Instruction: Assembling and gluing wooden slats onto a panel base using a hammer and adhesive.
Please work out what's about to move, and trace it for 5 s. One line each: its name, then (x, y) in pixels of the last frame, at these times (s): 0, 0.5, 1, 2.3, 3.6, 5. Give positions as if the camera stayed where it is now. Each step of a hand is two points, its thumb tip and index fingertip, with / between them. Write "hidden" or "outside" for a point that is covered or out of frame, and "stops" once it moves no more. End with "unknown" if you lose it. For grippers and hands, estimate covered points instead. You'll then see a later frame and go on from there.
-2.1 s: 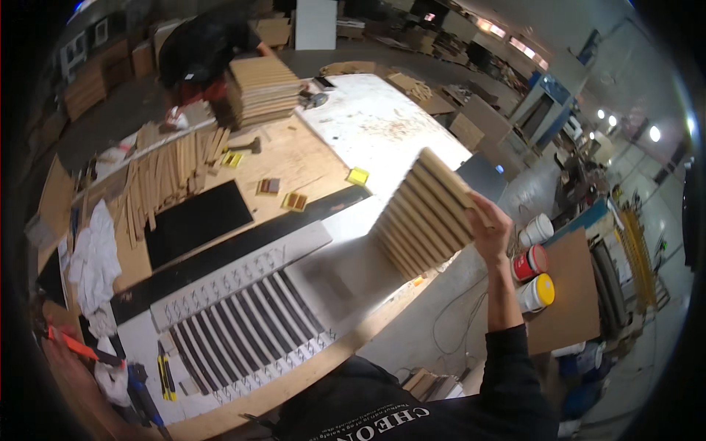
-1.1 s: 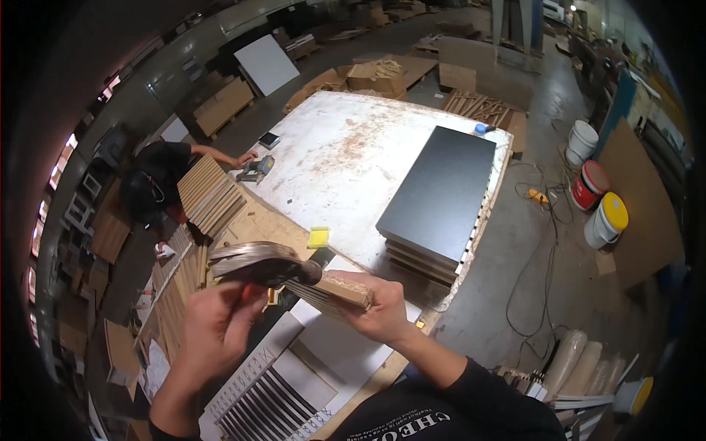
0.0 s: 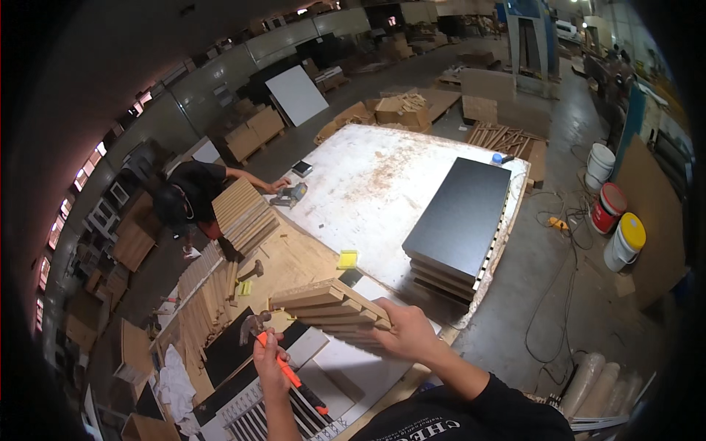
wooden slatted panel with black backing: (333, 312) (344, 330) (355, 342) (350, 317) (343, 317) (341, 318)
claw hammer with orange handle: (281, 365) (272, 340) (330, 308) (329, 350) (355, 382) (365, 379)
left hand: (268, 335)/(271, 330) (282, 331)/(277, 315) (359, 314)/(336, 308) (349, 345)/(346, 343) (385, 362)/(381, 346) (381, 367)/(375, 354)
right hand: (366, 330)/(369, 309) (371, 291)/(359, 279) (385, 305)/(363, 302) (390, 347)/(391, 322) (376, 351)/(372, 327) (385, 349)/(379, 327)

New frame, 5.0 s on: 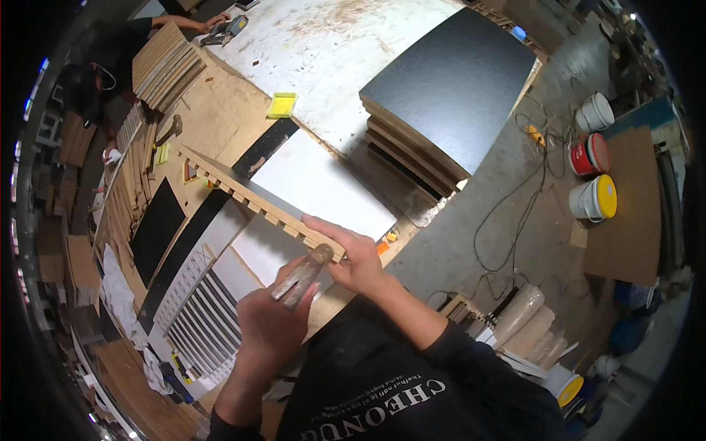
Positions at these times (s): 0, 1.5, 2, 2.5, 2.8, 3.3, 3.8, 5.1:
wooden slatted panel with black backing: (256, 202) (315, 228) (326, 226) (321, 232) (321, 240) (332, 220) (316, 226) (315, 225)
claw hammer with orange handle: (289, 295) (236, 313) stops
left hand: (309, 289)/(301, 267) (330, 317)/(309, 294) (341, 334)/(308, 311) (335, 346)/(310, 327) (328, 340)/(306, 321) (337, 308)/(330, 294) (308, 291)/(311, 278) (309, 277)/(300, 271)
right hand: (318, 251)/(310, 219) (402, 248)/(402, 230) (412, 267)/(413, 247) (402, 286)/(400, 272) (401, 285)/(402, 272) (413, 265)/(417, 241) (346, 278)/(339, 260) (342, 278)/(337, 259)

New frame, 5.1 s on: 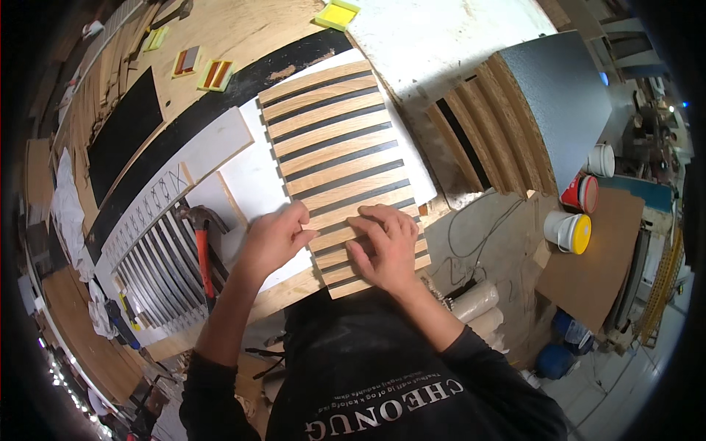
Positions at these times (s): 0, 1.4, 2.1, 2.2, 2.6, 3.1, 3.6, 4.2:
left hand: (310, 234)/(301, 224) (311, 228)/(300, 222) (290, 242)/(291, 240) (293, 239)/(292, 240) (298, 226)/(289, 228) (294, 229)/(291, 231) (296, 204)/(297, 196) (318, 223)/(314, 222)
right hand: (354, 244)/(356, 222) (333, 238)/(333, 225) (339, 230)/(338, 218) stops

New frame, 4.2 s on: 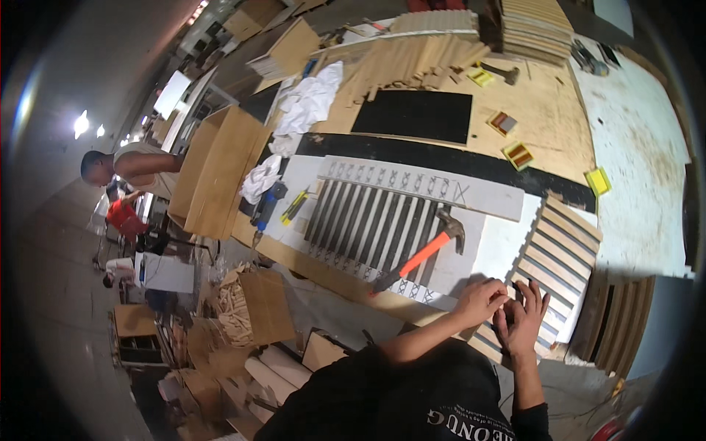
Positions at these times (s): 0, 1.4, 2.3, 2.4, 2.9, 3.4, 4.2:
wooden slatted panel with black backing: (548, 276) (544, 283) (540, 291) (538, 290) (542, 293) (547, 292) (555, 294)
claw hammer with orange handle: (421, 256) (421, 256) (421, 256) (421, 256) (458, 313) (477, 321) (486, 302)
left hand: (506, 297)/(503, 294) (488, 302)/(487, 297) (475, 293)/(476, 288) (442, 264)/(439, 259) (461, 303)/(466, 299) (479, 310)/(480, 296) (494, 301)/(486, 280)
right hand: (503, 310)/(510, 303) (551, 336)/(557, 339) (563, 325)/(581, 315) (568, 313)/(582, 304) (576, 296)/(583, 289) (580, 294)/(584, 290) (590, 285)/(591, 284)

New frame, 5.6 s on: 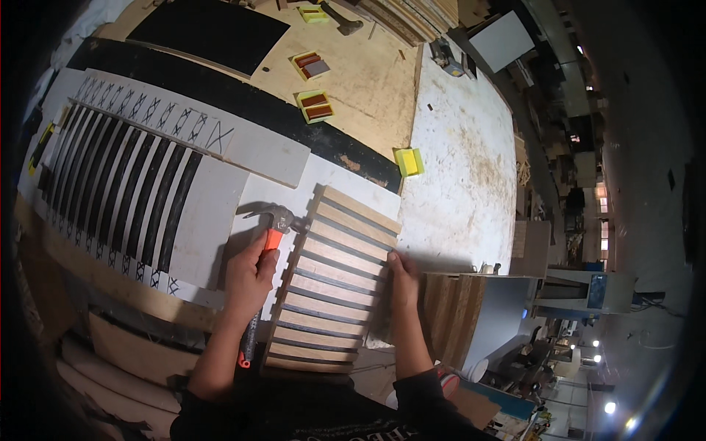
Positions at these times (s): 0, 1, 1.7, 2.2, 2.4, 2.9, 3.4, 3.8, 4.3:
wooden slatted panel with black backing: (334, 281) (324, 287) (316, 291) (381, 332) (374, 332) (358, 287) (409, 322) (373, 300) (330, 283)
claw hammer with orange handle: (260, 278) (284, 271) (320, 297) (334, 306) (302, 294) (335, 346) (335, 346) (335, 346) (268, 260)
left hand: (274, 251)/(269, 231) (273, 226)/(273, 209) (280, 282)/(267, 255) (272, 263)/(272, 237) (250, 259)/(238, 227) (294, 224)/(272, 190) (409, 347)/(419, 305) (388, 275)/(394, 227) (263, 253)/(264, 226)
right hand: (393, 252)/(391, 251) (384, 240)/(385, 237) (356, 289)/(367, 271) (372, 320)/(406, 276) (364, 325)/(393, 273) (400, 316)/(435, 266) (440, 285)/(464, 247) (424, 258)/(436, 229) (374, 253)/(390, 236)

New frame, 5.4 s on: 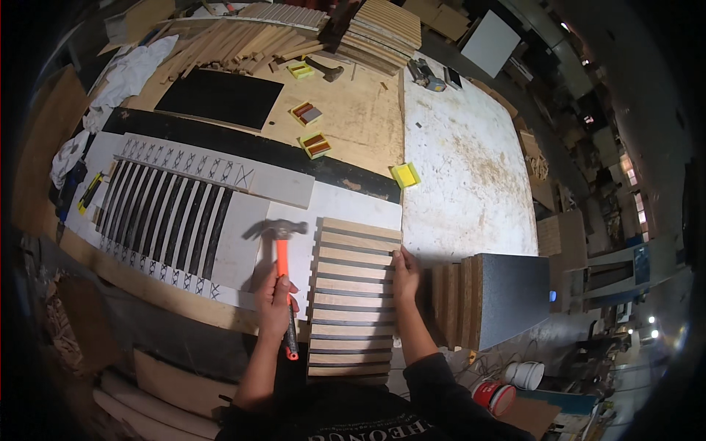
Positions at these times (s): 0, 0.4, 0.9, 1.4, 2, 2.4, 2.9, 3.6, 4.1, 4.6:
wooden slatted panel with black backing: (354, 301) (355, 299) (358, 301) (359, 299) (360, 301) (360, 301) (359, 301) (335, 293) (350, 290) (357, 293)
claw hammer with orange handle: (284, 284) (290, 284) (293, 285) (296, 283) (298, 274) (293, 271) (297, 273) (266, 269) (284, 280) (278, 254)
left hand: (289, 278)/(286, 259) (296, 279)/(293, 263) (292, 277)/(290, 260) (300, 276)/(299, 258) (306, 266)/(304, 248) (298, 264)/(297, 244) (304, 267)/(301, 248) (273, 265)/(270, 250) (291, 276)/(286, 260) (282, 258)/(275, 225)
right hand: (396, 253)/(398, 250) (398, 251)/(400, 249) (400, 245)/(401, 242) (402, 247)/(405, 243) (404, 248)/(406, 242) (403, 248)/(405, 243) (402, 248)/(405, 243) (384, 238)/(389, 235) (376, 257)/(402, 233) (349, 243)/(376, 191)

